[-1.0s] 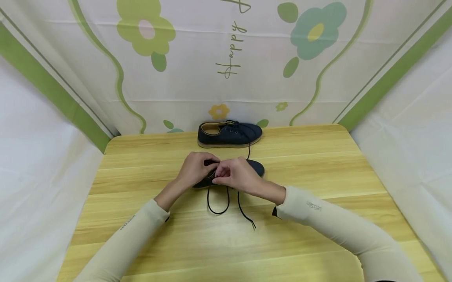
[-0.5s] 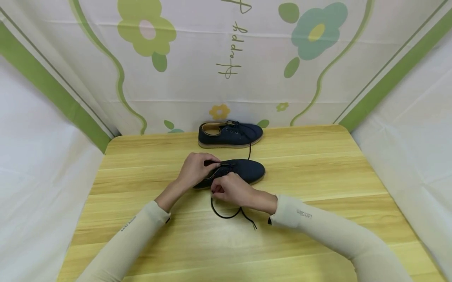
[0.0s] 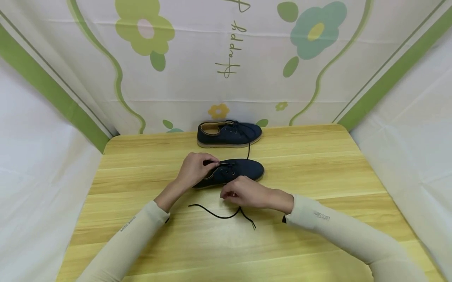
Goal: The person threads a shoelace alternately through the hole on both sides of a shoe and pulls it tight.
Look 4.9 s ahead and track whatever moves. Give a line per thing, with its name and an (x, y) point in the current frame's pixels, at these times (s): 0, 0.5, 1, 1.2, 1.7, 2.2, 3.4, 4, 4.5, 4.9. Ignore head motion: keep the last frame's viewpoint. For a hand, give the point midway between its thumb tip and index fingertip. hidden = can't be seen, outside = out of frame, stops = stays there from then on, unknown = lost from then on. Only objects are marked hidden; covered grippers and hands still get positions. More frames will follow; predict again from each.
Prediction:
black shoelace: (236, 213) (238, 194) (238, 195) (237, 195) (237, 190) (235, 188) stops
right hand: (223, 201) (243, 217) (249, 226) (247, 228) (248, 215) (256, 188) (225, 164) (224, 164) (222, 163) (220, 160)

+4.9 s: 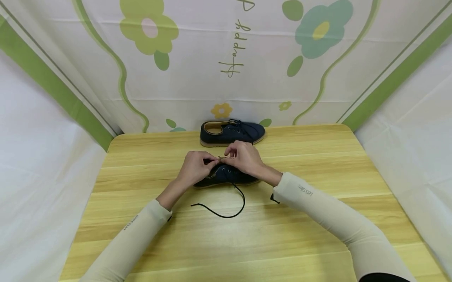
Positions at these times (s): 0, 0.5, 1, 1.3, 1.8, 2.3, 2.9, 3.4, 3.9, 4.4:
black shoelace: (236, 187) (236, 187) (235, 185) (234, 185) (233, 172) stops
right hand: (223, 160) (219, 159) (230, 145) (249, 140) (277, 134) (299, 133) (312, 129) (305, 129) (268, 145) (245, 165)

